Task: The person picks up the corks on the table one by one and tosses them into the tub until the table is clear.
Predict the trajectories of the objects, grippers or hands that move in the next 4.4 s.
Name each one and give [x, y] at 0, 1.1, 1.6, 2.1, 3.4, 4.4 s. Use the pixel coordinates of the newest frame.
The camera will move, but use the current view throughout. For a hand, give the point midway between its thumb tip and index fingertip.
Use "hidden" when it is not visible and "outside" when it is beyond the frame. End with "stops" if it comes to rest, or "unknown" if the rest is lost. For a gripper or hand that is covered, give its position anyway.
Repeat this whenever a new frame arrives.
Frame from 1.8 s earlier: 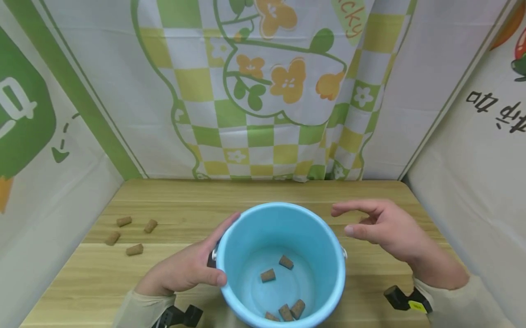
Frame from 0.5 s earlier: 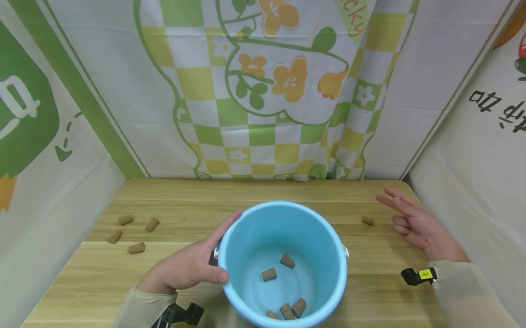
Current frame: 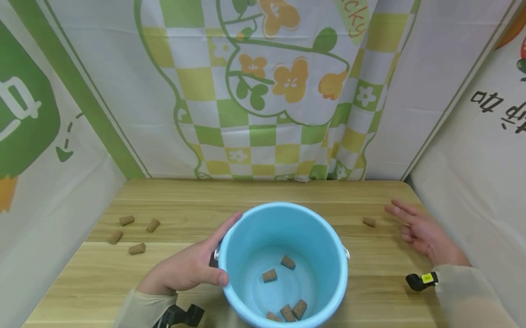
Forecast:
brown cork: [369, 221] [369, 221] [369, 221] [369, 220] [373, 218] [357, 202]
right hand: [381, 201] [369, 210] [361, 211] [360, 214] [364, 212] [350, 198]

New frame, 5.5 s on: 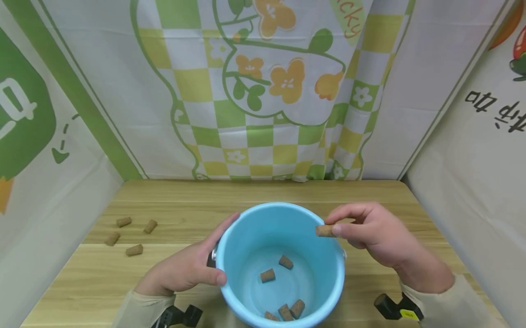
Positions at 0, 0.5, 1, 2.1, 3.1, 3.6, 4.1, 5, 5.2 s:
brown cork: [325, 231] [251, 296] stops
right hand: [322, 225] [316, 225] [321, 214] [326, 222] [320, 245] stops

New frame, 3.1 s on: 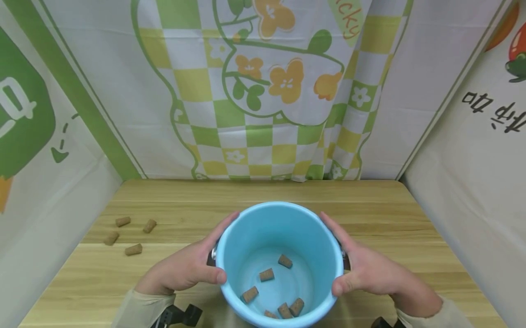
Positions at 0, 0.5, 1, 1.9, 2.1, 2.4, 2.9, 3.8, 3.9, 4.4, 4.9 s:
left hand: [227, 237] [227, 237] [228, 238] [220, 236] [199, 217] [170, 208] [126, 218] [122, 238] [123, 240] [130, 244] [133, 244]

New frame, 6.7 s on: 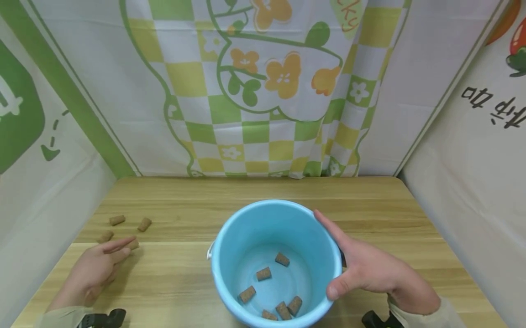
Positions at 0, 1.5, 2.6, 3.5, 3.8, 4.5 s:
brown cork: [131, 245] [168, 221] [213, 232] [222, 232] [227, 235] [258, 260]
left hand: [130, 239] [166, 216] [211, 227] [221, 228] [223, 227] [213, 224]

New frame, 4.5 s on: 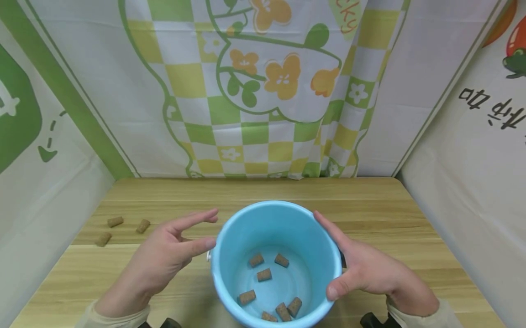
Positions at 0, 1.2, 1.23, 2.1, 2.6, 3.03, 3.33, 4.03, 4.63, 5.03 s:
brown cork: [103, 240] [103, 240] [103, 240] [103, 240] [103, 240] [109, 237] [111, 238] [112, 243] [112, 246] [122, 237]
left hand: [213, 225] [104, 218] [103, 218] [93, 232] [99, 234] [105, 232] [107, 233] [106, 240] [109, 241] unknown

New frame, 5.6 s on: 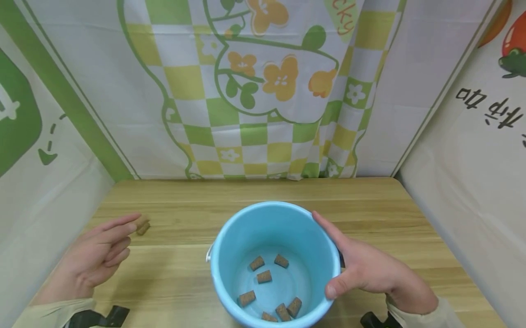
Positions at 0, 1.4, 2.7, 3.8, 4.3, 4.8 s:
brown cork: [140, 221] [224, 221] [245, 288] stops
left hand: [134, 218] [219, 219] [230, 214] [196, 207] [149, 202] [103, 203]

